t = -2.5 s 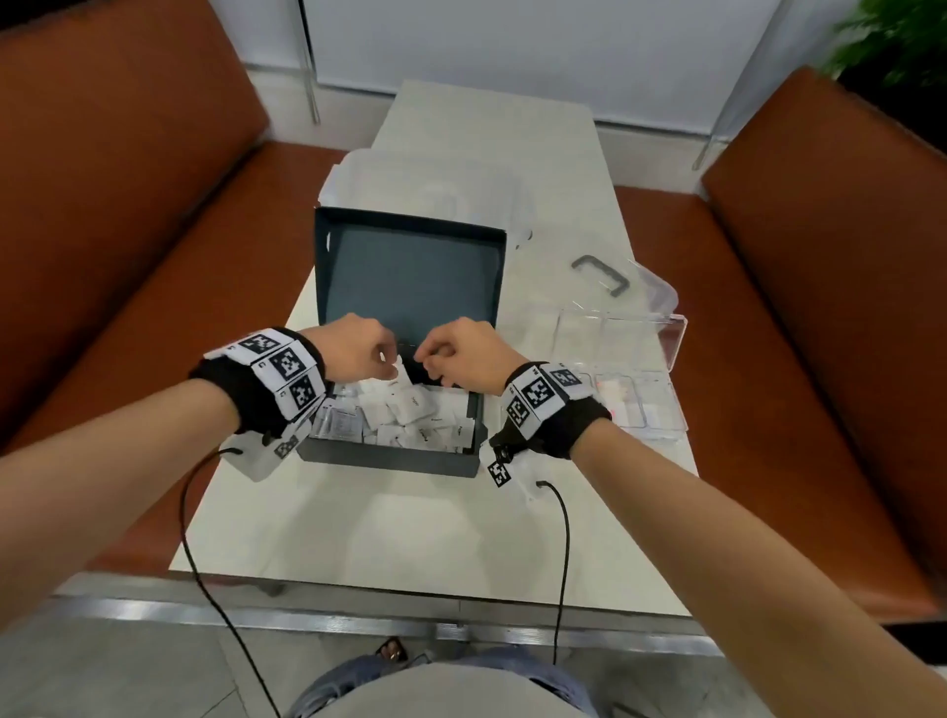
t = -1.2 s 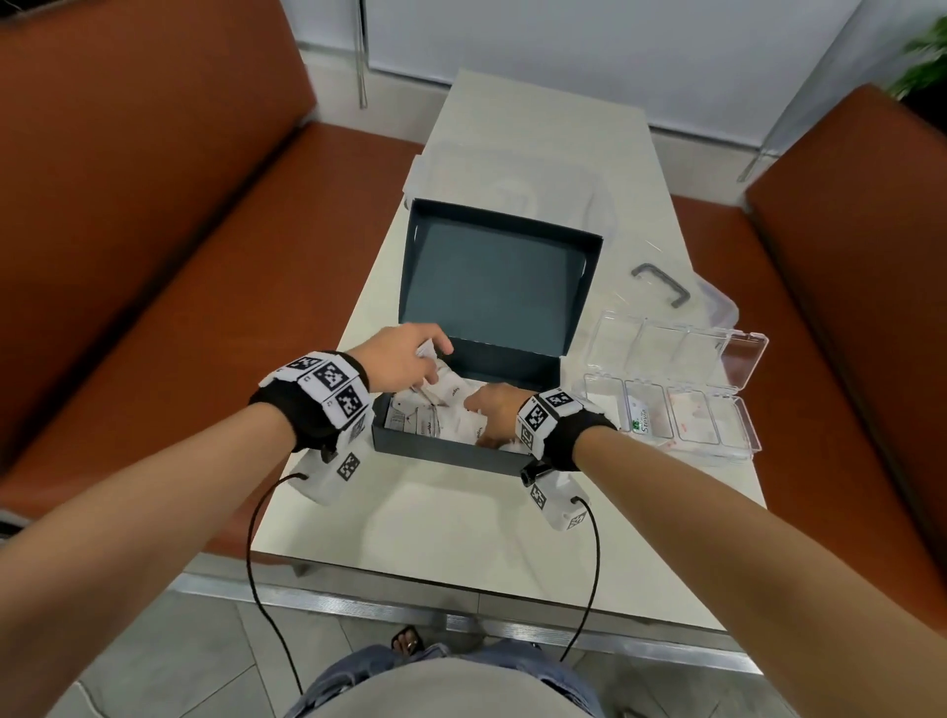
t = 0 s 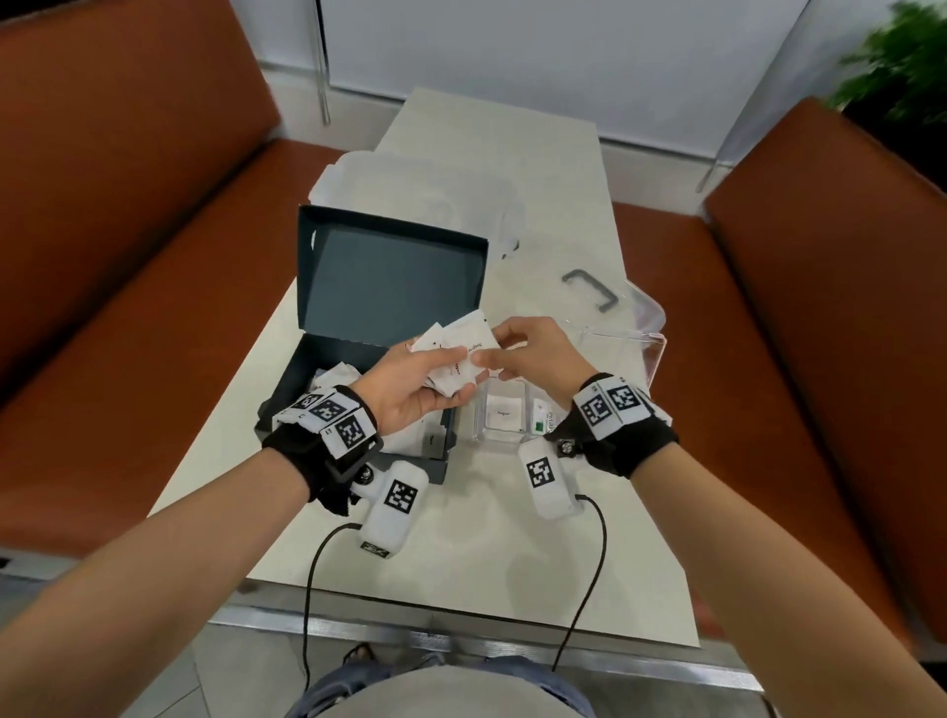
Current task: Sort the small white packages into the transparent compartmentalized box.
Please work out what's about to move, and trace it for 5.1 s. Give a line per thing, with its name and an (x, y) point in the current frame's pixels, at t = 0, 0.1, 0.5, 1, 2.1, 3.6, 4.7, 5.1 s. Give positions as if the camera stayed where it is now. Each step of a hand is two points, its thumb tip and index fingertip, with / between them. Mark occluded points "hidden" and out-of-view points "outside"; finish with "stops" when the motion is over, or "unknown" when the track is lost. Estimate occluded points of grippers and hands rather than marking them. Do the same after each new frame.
bunch of small white packets: (447, 363) (456, 360) (458, 369) (444, 377) (495, 365) (537, 383) (568, 381) (559, 382)
white square packet: (472, 333) (494, 329) (534, 395) (511, 422) (511, 422) (511, 422) hidden hidden
small white sachet: hidden hidden hidden hidden (522, 371) (626, 434) (626, 434) hidden
small white sachet: hidden hidden hidden hidden hidden hidden (634, 400) (631, 434)
left hand: (465, 352)/(469, 343) (479, 352)/(485, 337) (476, 364)/(488, 348) (462, 371)/(474, 355) (515, 354)/(520, 348) (559, 370)/(556, 369) (585, 378)/(588, 369) (576, 378)/(576, 369)
right hand: (474, 358)/(485, 349) (499, 343)/(505, 339) (543, 378)/(517, 365) (528, 383)/(506, 382) (523, 361)/(531, 352) (630, 396)/(636, 399) (648, 386)/(643, 390) (638, 396)/(628, 404)

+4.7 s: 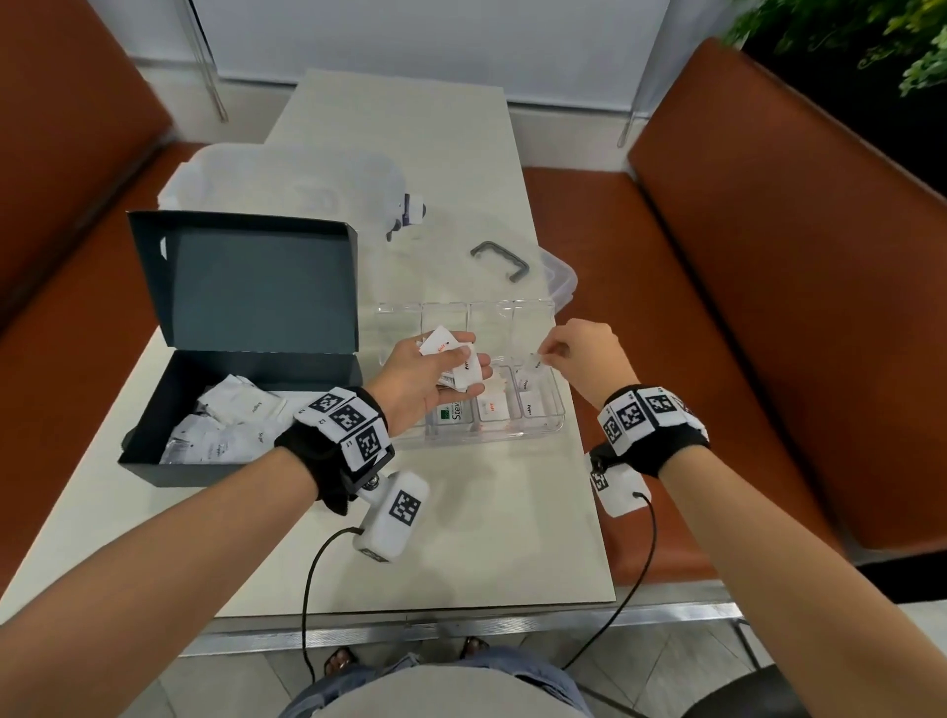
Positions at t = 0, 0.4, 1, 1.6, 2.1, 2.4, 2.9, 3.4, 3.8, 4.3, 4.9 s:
bunch of small white packets: (453, 360) (444, 362) (457, 363) (463, 367) (452, 363) (450, 366) (449, 365) (451, 367) (456, 366) (444, 356) (430, 369)
small white sachet: (527, 369) (531, 402) (531, 402) (531, 402) hidden hidden hidden hidden hidden hidden hidden
small white sachet: hidden hidden hidden (514, 345) (530, 367) (529, 404) stops
white packet with pink print: hidden hidden hidden hidden hidden hidden hidden hidden hidden (495, 367) (493, 395)
left hand: (467, 354)/(474, 344) (458, 355)/(463, 346) (457, 354)/(477, 346) (481, 359)/(486, 359) (466, 357)/(473, 355) (463, 360)/(470, 358) (463, 360)/(470, 359) (453, 344)/(477, 354) (464, 333)/(482, 348) (476, 356)/(474, 356) (457, 361)/(455, 363)
right hand: (546, 352)/(542, 356) (540, 363)/(532, 373) (484, 354)/(487, 341) (522, 335)/(520, 332) (555, 357)/(545, 358) (552, 361)/(538, 367) (532, 367)/(536, 370) (475, 353)/(478, 340) (479, 348)/(467, 330) (502, 341)/(496, 336) (507, 383)/(501, 382)

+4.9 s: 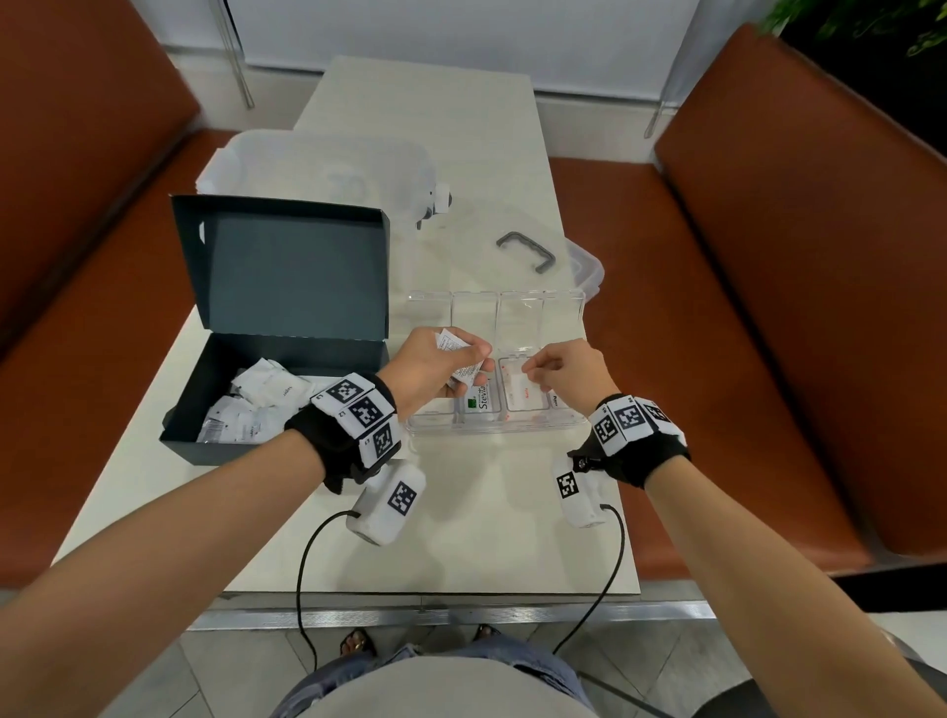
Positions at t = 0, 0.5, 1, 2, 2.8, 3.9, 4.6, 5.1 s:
bunch of small white packets: (462, 357) (461, 353) (467, 353) (447, 354) (412, 354) stops
white and green Stevia packet: hidden hidden hidden (504, 340) (475, 392) stops
left hand: (489, 349)/(486, 352) (486, 346)/(485, 347) (467, 343)/(489, 336) (489, 353)/(484, 346) (443, 341)/(441, 343) stops
right hand: (535, 373)/(529, 372) (523, 392)/(521, 387) (537, 344)/(542, 343) (511, 334)/(508, 321) (488, 365)/(479, 366) (459, 403)/(468, 397) (467, 390)/(476, 402) (477, 386)/(469, 370)

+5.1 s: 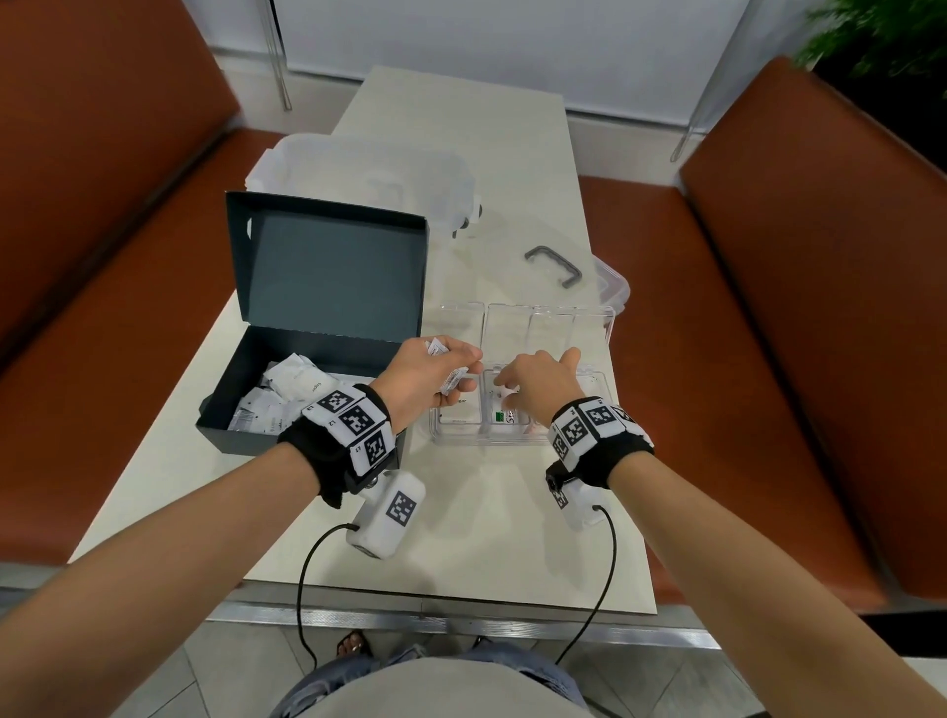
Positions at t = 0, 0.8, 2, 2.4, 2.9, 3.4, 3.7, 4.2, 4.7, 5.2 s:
bunch of small white packets: (448, 366) (469, 355) hidden hidden hidden hidden hidden hidden hidden hidden
white and green Stevia packet: hidden hidden (500, 344) (507, 367) (508, 398) (503, 402) stops
left hand: (478, 351)/(478, 356) (479, 320)/(514, 343) (497, 351)/(507, 357) (504, 367)/(498, 387) (469, 365)/(475, 371) (468, 362)/(476, 369) (464, 361)/(473, 367) (454, 361)/(464, 368) (349, 314)/(361, 317) (304, 430)/(308, 409)
right hand: (503, 395)/(494, 378) (475, 374)/(474, 328) (520, 348)/(501, 346) (513, 342)/(506, 327) (518, 372)/(501, 372) (499, 393)/(496, 380) (494, 402)/(496, 384) (497, 393)/(504, 400) (425, 306)/(415, 312) (334, 439)/(344, 426)

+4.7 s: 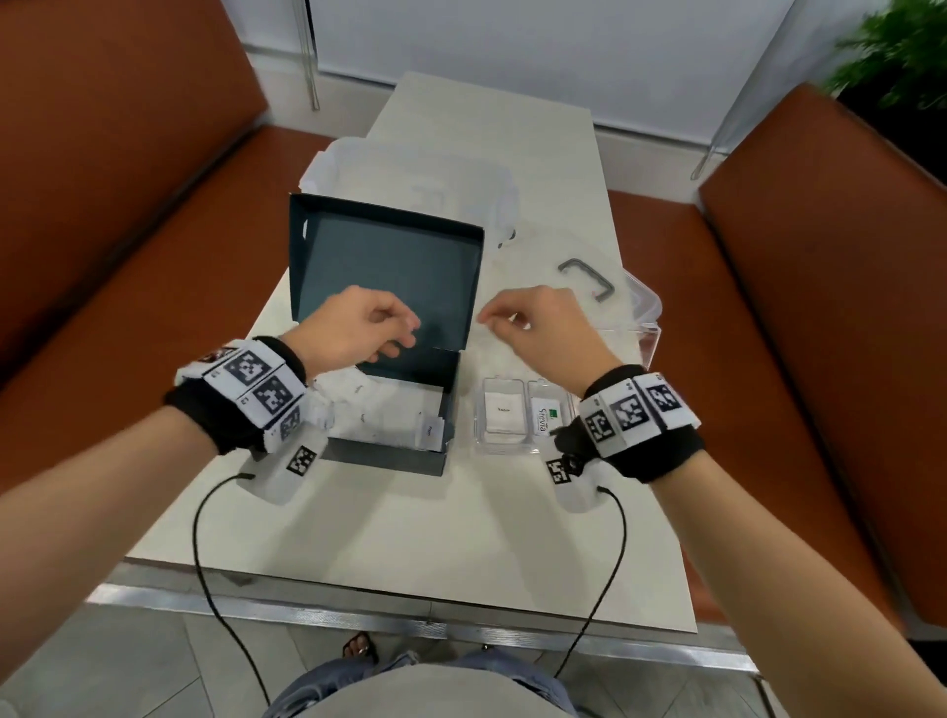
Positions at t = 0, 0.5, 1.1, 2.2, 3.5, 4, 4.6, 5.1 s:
small bunch of white sachets: hidden hidden hidden (350, 364) (442, 361) (436, 362) (430, 366) (432, 371)
white square packet: hidden hidden hidden (342, 314) (529, 357) (505, 415) stops
left hand: (410, 321)/(420, 324) (349, 432)/(351, 411) (348, 439)/(355, 413) (350, 338)/(344, 315) (460, 350)/(469, 336) (454, 352)/(461, 337) (449, 356)/(456, 342) (450, 361)/(457, 347)
right hand: (490, 317)/(477, 322) (380, 443)/(386, 430) (398, 444)/(395, 416) (392, 316)/(392, 305) (528, 356)/(521, 357) (522, 373)/(517, 376) (530, 379)/(505, 378) (521, 384)/(507, 388)

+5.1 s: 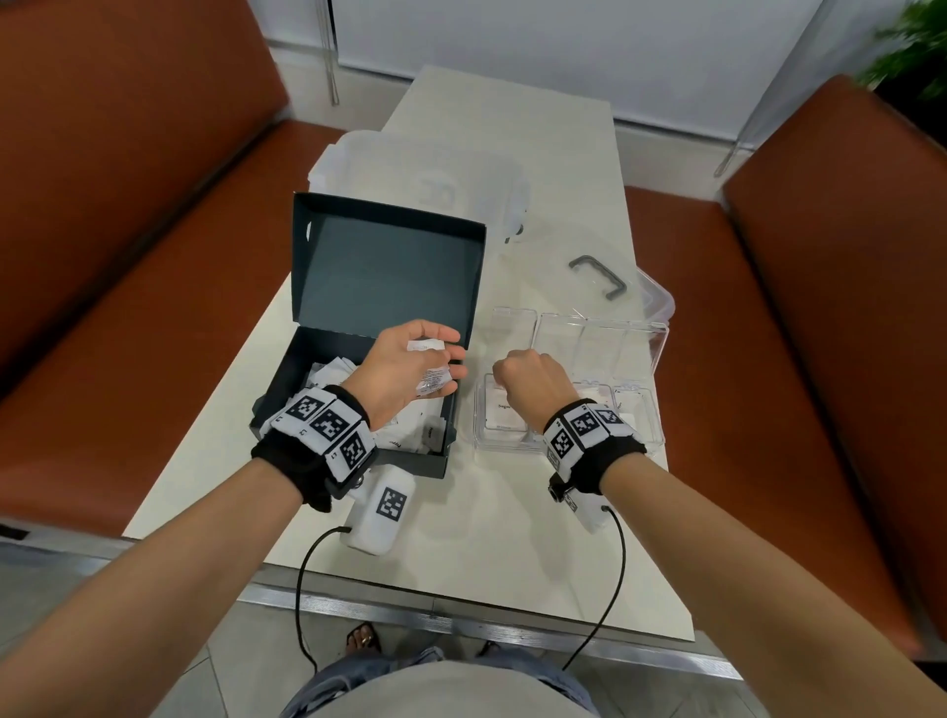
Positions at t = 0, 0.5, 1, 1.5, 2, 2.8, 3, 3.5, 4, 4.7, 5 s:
small bunch of white sachets: (431, 366) (441, 378) (470, 370) (510, 357) (558, 359) (524, 365) (538, 397) hidden hidden hidden hidden
white packet with pink print: hidden hidden (481, 361) (548, 356) (616, 379) (592, 413) (593, 416) (602, 420) stops
left hand: (449, 355)/(457, 342) (450, 353)/(463, 346) (479, 376)/(487, 328) (545, 365)/(543, 357) (585, 355)/(587, 357) (550, 356)/(553, 359) (570, 385)/(580, 387) (567, 426)/(595, 430) (556, 423)/(585, 434) (559, 424)/(589, 430) (566, 424)/(598, 426)
right hand: (523, 381)/(509, 385) (499, 362)/(520, 365) (500, 346)/(494, 332) (550, 354)/(553, 346) (638, 375)/(630, 371) (608, 392)/(598, 391) (601, 392)/(591, 392) (607, 391)/(596, 389) (609, 387)/(593, 391) (626, 426)/(598, 422) (647, 422)/(600, 420)

